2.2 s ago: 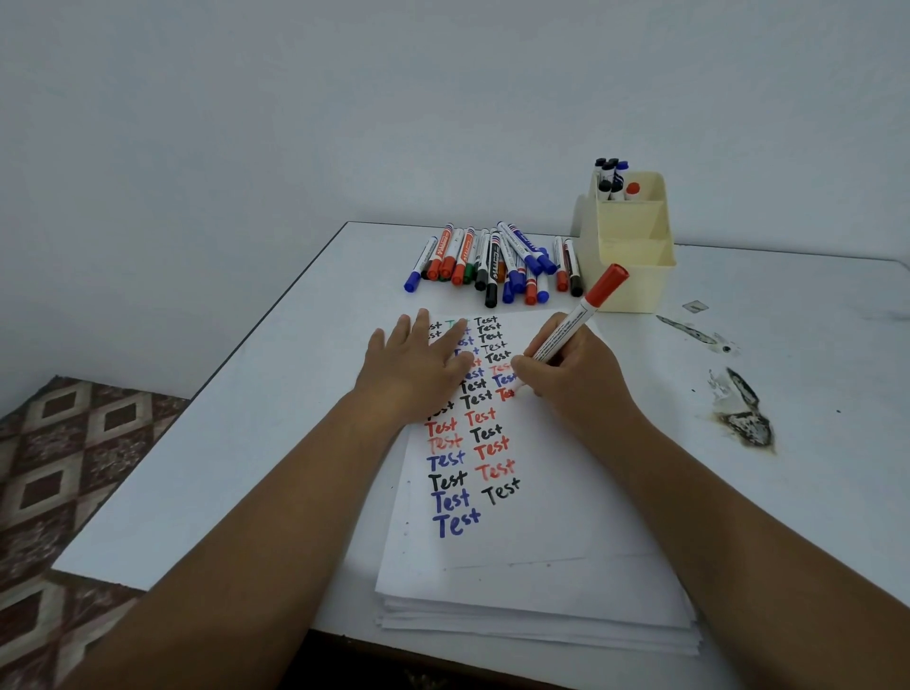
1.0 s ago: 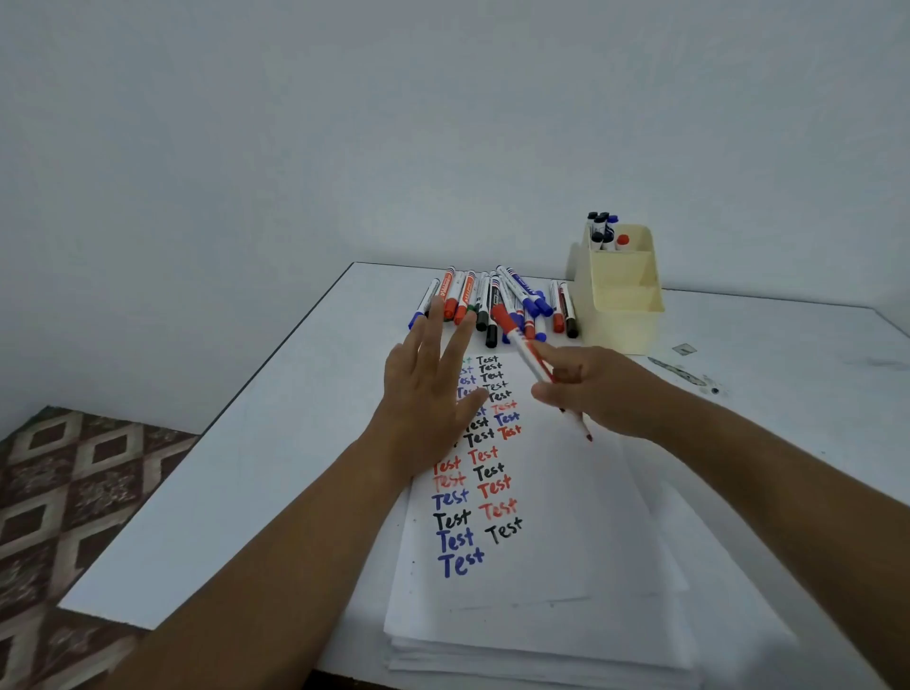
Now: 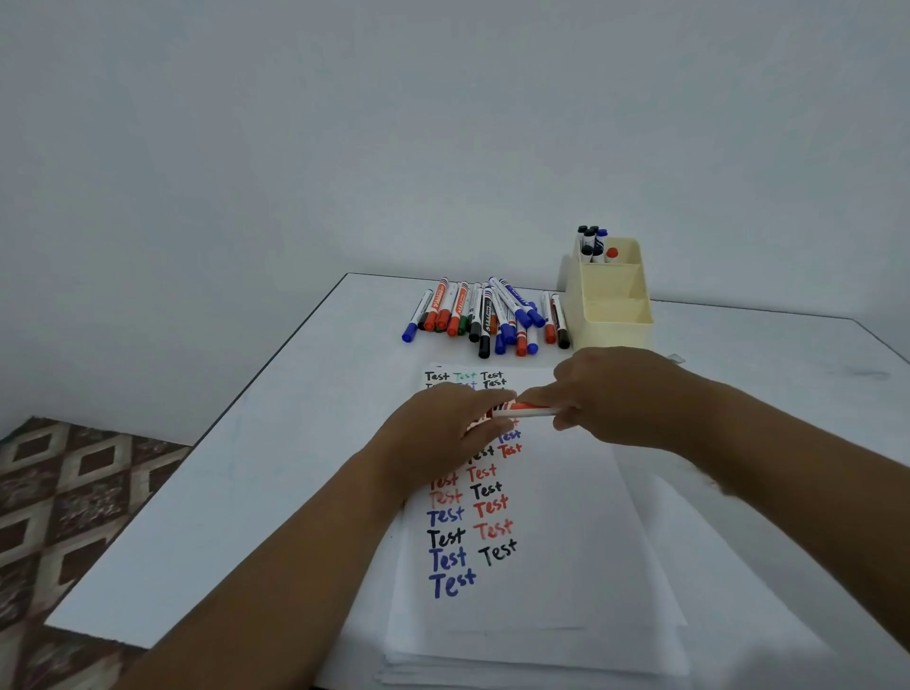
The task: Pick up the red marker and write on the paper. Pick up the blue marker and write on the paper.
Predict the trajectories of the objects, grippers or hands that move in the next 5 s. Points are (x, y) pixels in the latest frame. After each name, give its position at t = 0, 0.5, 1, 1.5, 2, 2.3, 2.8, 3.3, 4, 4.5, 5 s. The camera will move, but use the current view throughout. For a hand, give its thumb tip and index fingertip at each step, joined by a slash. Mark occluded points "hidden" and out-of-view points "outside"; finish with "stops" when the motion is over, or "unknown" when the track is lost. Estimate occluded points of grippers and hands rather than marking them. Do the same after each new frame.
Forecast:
red marker: (526, 411) (563, 329) (523, 367) (523, 376) (607, 254) (640, 195) (628, 218) (615, 238) stops
blue marker: (418, 314) (418, 314) (418, 314) (418, 314) (418, 314) (418, 314) (418, 314) (418, 314) (418, 314) (419, 310) (396, 312)
left hand: (511, 417)/(515, 381) (481, 391)/(474, 321) (477, 394)/(476, 327) (488, 394)/(478, 335) (477, 381)/(437, 349) (478, 387)/(442, 357) (480, 387)/(435, 352) (481, 386)/(436, 351) (465, 376)/(440, 365) (421, 338)/(402, 354) (374, 332)/(374, 350)
right hand: (546, 412)/(514, 395) (545, 344)/(548, 330) (501, 379)/(512, 371) (500, 390)/(510, 380) (605, 259)/(633, 196) (646, 191)/(667, 133) (636, 219)/(644, 186) (604, 263)/(630, 219) (492, 422)/(501, 372) stops

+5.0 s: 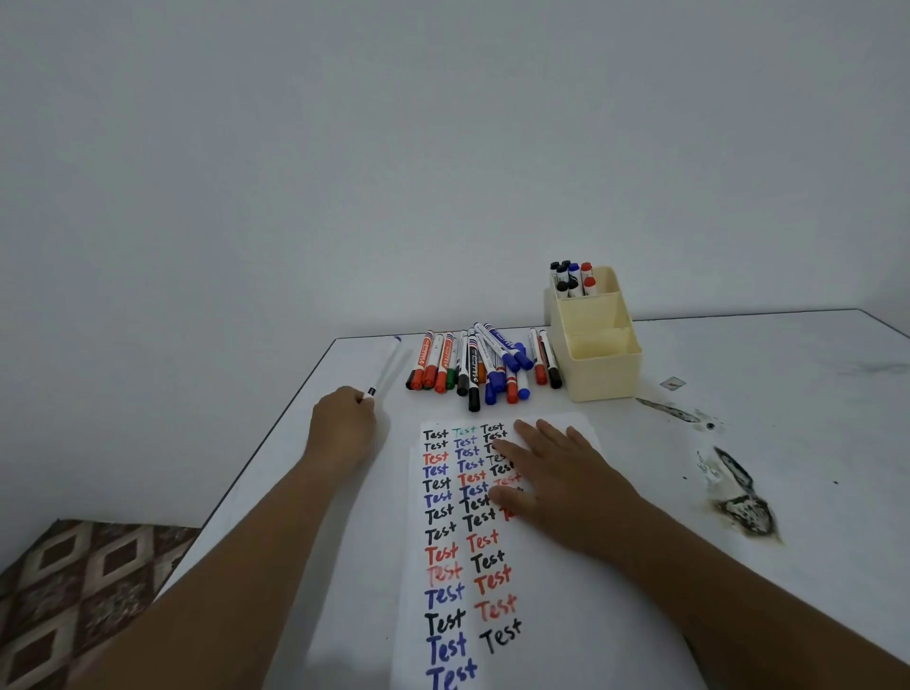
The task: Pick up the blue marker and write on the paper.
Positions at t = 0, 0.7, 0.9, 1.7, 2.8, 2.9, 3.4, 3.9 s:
blue marker: (381, 376) (478, 403) (490, 410) (501, 417) (503, 431) (503, 432) (511, 436) (608, 385)
left hand: (358, 402)/(360, 422) (453, 425)/(463, 433) (459, 433)/(470, 419) (459, 439)/(470, 422) (466, 451)/(473, 438) (461, 449)/(468, 437) (488, 460)/(476, 429) (483, 454)/(435, 388)
right hand: (489, 486)/(494, 432) (484, 498)/(493, 433) (472, 402)/(478, 390) (503, 429)/(506, 400) (500, 439)/(496, 424) (500, 438)/(493, 424) (509, 446)/(508, 419) (572, 373)/(569, 382)

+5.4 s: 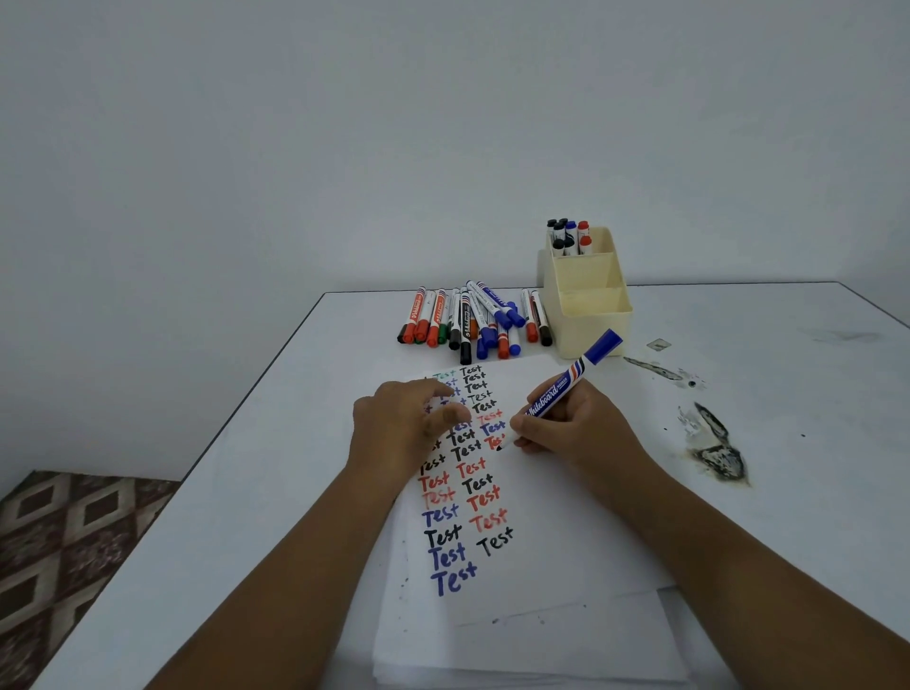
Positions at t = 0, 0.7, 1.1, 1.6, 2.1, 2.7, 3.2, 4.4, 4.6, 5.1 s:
blue marker: (563, 383) (559, 383) (554, 384) (555, 384) (558, 381) (562, 379) (566, 375) (522, 369) (513, 394) (509, 412)
left hand: (477, 393)/(451, 386) (472, 387)/(457, 384) (464, 407)/(455, 391) (466, 409)/(451, 389) (467, 409)/(450, 389) (466, 409)/(449, 391) (466, 410)/(450, 390) (482, 406)/(452, 329) (483, 405)/(476, 355) (487, 408)/(489, 389)
right hand: (509, 420)/(530, 404) (506, 417)/(528, 403) (501, 419)/(523, 406) (497, 420)/(520, 407) (506, 419)/(528, 407) (511, 414)/(533, 404) (516, 413)/(536, 401) (529, 389)/(509, 346) (531, 406)/(499, 371) (530, 411)/(504, 402)

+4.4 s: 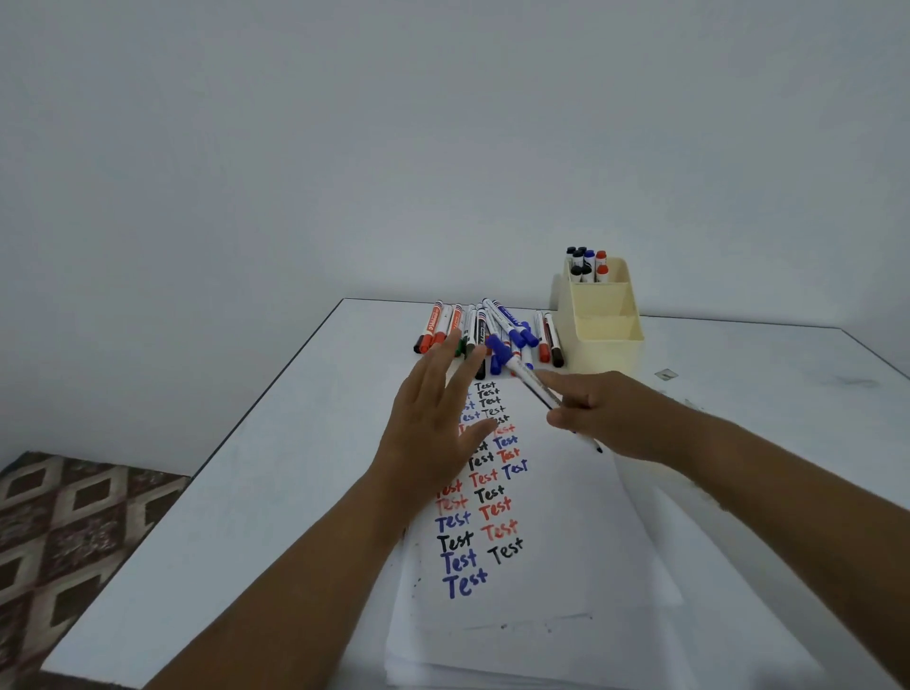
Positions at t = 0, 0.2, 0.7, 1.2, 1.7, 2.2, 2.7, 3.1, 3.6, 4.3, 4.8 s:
blue marker: (537, 387) (527, 410) (521, 427) (551, 341) (523, 370) (513, 387) (517, 386) (613, 254) (629, 231) (626, 252) (624, 267)
left hand: (496, 420)/(475, 343) (498, 419)/(494, 370) (501, 422)/(503, 404) (468, 398)/(456, 342) (471, 403)/(472, 359) (465, 402)/(472, 393) (484, 406)/(477, 386) (474, 401)/(426, 372) (476, 404)/(433, 374) (487, 411)/(444, 379) (476, 399)/(442, 384)
right hand: (544, 406)/(526, 363) (545, 423)/(515, 387) (543, 428)/(518, 417) (531, 357)/(536, 346) (502, 384)/(512, 369) (489, 401)/(502, 388) (499, 401)/(505, 386) (602, 261)/(636, 206) (637, 227)/(641, 192) (596, 279)/(599, 239) (499, 442)/(511, 389)

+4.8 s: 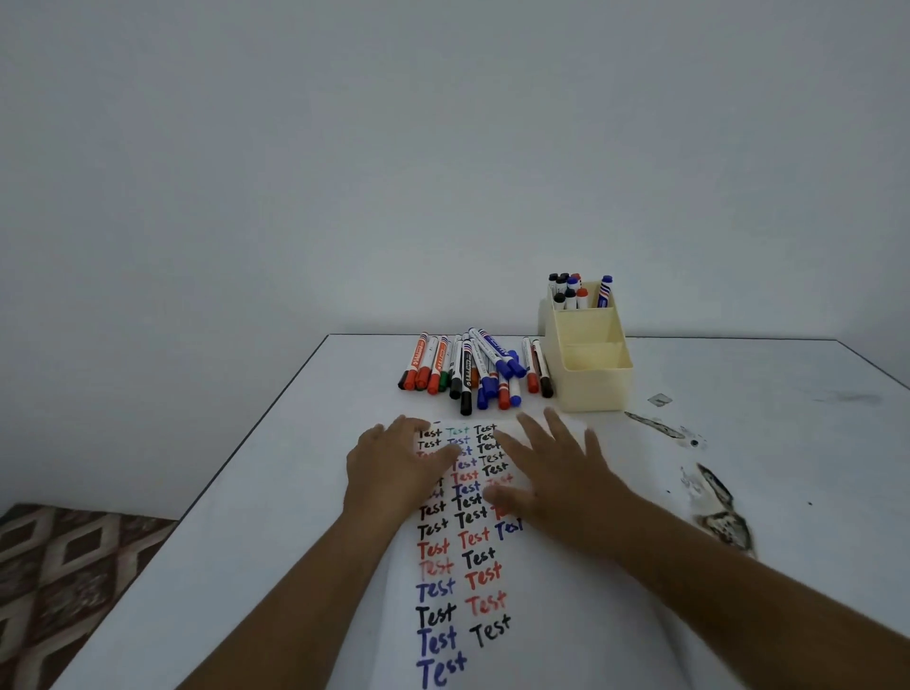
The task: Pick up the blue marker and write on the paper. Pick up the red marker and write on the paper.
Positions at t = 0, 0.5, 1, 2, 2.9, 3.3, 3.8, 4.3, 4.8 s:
red marker: (415, 361) (415, 361) (414, 360) (425, 359) (518, 423) (505, 415) (512, 406) (518, 429) (513, 440)
left hand: (460, 440)/(425, 423) (406, 397)/(408, 370) (414, 388)/(416, 379) (386, 386)/(379, 365) (457, 455)/(481, 424) (478, 440)/(491, 441) (494, 446)/(480, 402) (474, 449)/(476, 435) (473, 449)/(481, 433)
right hand: (484, 488)/(497, 427) (488, 494)/(499, 436) (490, 493)/(499, 435) (488, 494)/(499, 433) (537, 397)/(528, 412) (505, 407)/(503, 413) (519, 388)/(508, 396) (531, 439)/(525, 422) (536, 452)/(515, 439)

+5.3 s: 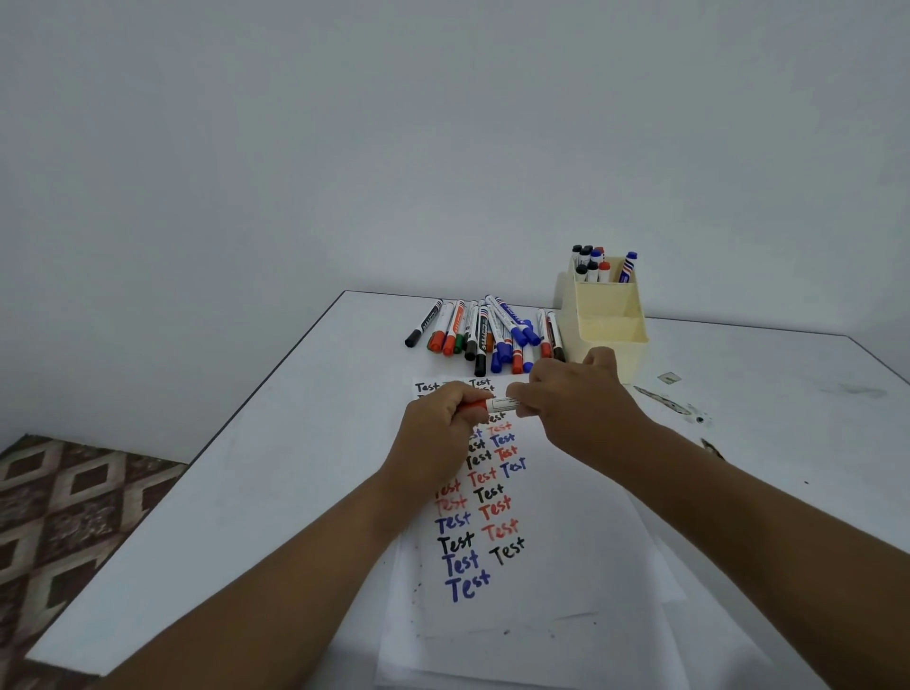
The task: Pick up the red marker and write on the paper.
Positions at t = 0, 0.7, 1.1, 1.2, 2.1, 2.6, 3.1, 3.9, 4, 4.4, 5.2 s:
red marker: (515, 404) (595, 392) (596, 405) (596, 403) (574, 425) (571, 427) (579, 423) (584, 420) (584, 420) (587, 418) (563, 411)
paper sheet with writing: (520, 487) (520, 487) (519, 496) (518, 503) stops
left hand: (474, 405)/(486, 395) (476, 416)/(478, 393) (489, 432)/(482, 409) (488, 438)/(483, 415) (499, 453)/(493, 410) (497, 455)/(494, 408) (499, 456)/(494, 408) (499, 456)/(495, 408) (499, 456)/(494, 408) (500, 457)/(495, 408) (501, 433)/(482, 362)
right hand: (525, 398)/(506, 389) (591, 374)/(577, 386) (587, 392)/(577, 393) (587, 391)/(579, 394) (522, 467)/(540, 446) (519, 470)/(538, 448) (527, 465)/(545, 447) (536, 464)/(551, 446) (535, 462)/(551, 446) (539, 459)/(555, 443) (550, 435)/(545, 398)

